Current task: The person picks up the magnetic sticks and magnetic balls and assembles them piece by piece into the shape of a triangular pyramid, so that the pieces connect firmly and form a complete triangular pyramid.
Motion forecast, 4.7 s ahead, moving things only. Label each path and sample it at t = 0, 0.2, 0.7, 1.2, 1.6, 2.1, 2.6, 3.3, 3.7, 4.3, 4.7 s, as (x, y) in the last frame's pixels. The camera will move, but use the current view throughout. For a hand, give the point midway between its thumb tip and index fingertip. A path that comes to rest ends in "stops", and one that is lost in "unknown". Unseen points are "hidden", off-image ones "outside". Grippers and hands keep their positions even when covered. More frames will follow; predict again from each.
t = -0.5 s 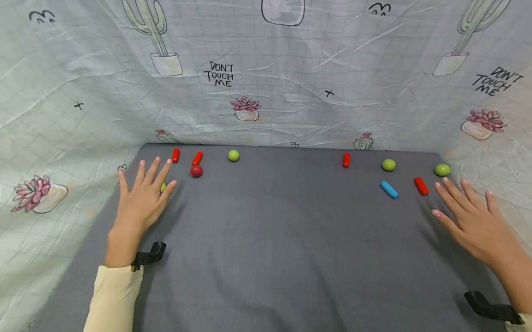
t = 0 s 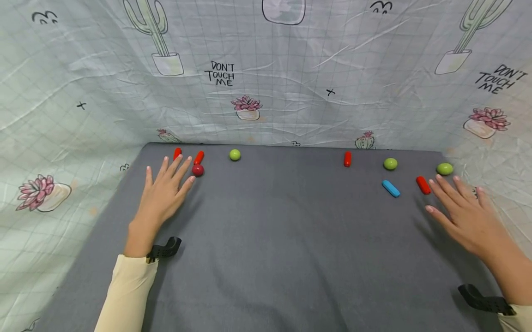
green magnetic ball: (235, 155) (235, 155) (235, 155) (235, 155) (235, 155) (236, 154) (236, 155) (250, 151) (262, 152) (271, 154) (276, 158)
blue magnetic stick: (391, 188) (391, 188) (391, 188) (391, 188) (389, 186) (390, 186) (392, 186) (382, 176) (364, 172) (355, 172) (349, 172)
left hand: (190, 168) (199, 165) (218, 158) (228, 149) (232, 149) (235, 151) (235, 153) (250, 151) (261, 150) (270, 154) (275, 156)
right hand: (429, 194) (423, 193) (407, 186) (392, 181) (390, 186) (391, 189) (394, 187) (382, 177) (365, 174) (355, 173) (350, 173)

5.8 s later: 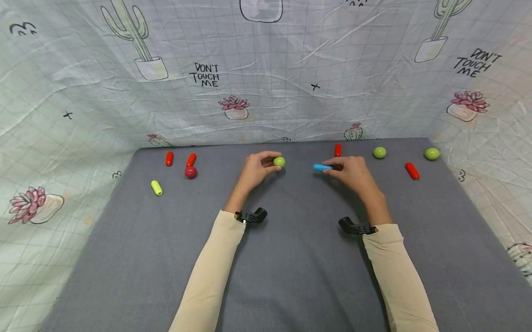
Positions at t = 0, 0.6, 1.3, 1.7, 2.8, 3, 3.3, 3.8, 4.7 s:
green magnetic ball: (279, 162) (285, 164) (293, 166) (295, 167) (294, 172) (294, 172) (294, 172) (294, 172) (292, 178)
blue magnetic stick: (322, 167) (313, 168) (309, 171) (309, 170) (306, 176) stops
left hand: (279, 162) (285, 164) (294, 166) (295, 167) (295, 171) (294, 171) (294, 171) (294, 171) (293, 179)
right hand: (323, 169) (313, 169) (309, 171) (308, 170) (307, 176) stops

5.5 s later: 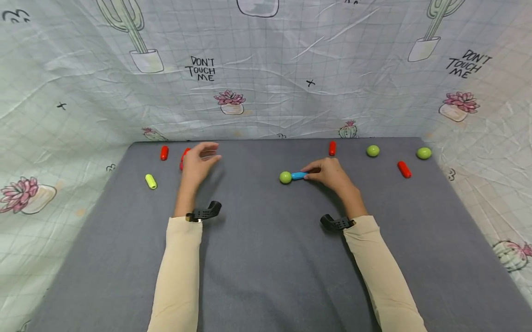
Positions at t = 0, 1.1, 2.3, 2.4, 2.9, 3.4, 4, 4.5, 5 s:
yellow magnetic stick: (150, 181) (151, 181) (155, 176) (154, 173) (175, 158) (206, 154) (244, 167) (257, 171) (266, 171)
left hand: (217, 151) (142, 176) (149, 176) (149, 172) (170, 158) (202, 155) (240, 166) (253, 168) (262, 169)

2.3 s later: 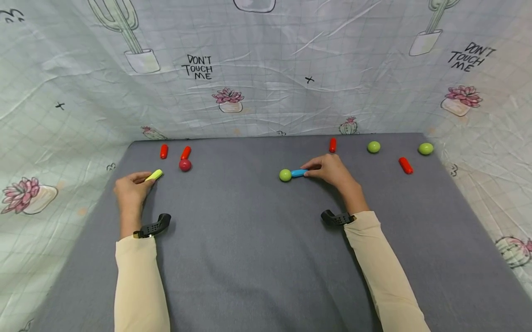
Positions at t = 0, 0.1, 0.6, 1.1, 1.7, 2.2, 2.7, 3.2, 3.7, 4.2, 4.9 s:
yellow magnetic stick: (154, 176) (153, 173) (173, 158) (205, 153) (243, 165) (256, 169) (266, 170) (270, 170) (273, 171) (275, 172) (284, 167)
left hand: (148, 176) (149, 172) (169, 157) (201, 154) (239, 164) (252, 167) (262, 168) (267, 167) (270, 168) (272, 169) (282, 163)

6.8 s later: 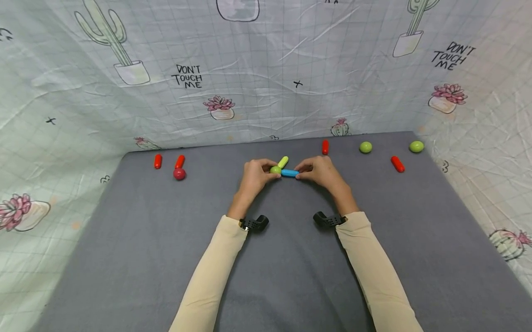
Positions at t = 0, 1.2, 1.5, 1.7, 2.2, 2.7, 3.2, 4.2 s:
green magnetic ball: (276, 171) (276, 171) (276, 170) (276, 170) (269, 172) (264, 173) stops
blue magnetic stick: (290, 173) (289, 173) (289, 173) (289, 174) (284, 177) (278, 178) stops
left hand: (278, 170) (278, 170) (278, 169) (278, 169) (272, 171) (266, 172) stops
right hand: (294, 174) (294, 174) (294, 174) (294, 175) (297, 171) (331, 155) (359, 145) (367, 144)

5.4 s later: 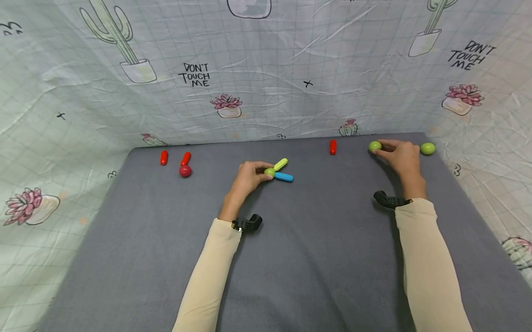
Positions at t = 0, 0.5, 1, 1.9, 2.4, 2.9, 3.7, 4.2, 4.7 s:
green magnetic ball: (375, 147) (373, 145) (367, 148) (363, 150) (362, 152) (361, 153) (354, 156) (340, 163) (322, 172)
right hand: (376, 146) (374, 145) (368, 148) (364, 150) (362, 151) (360, 153) (354, 157) (339, 163) (322, 173)

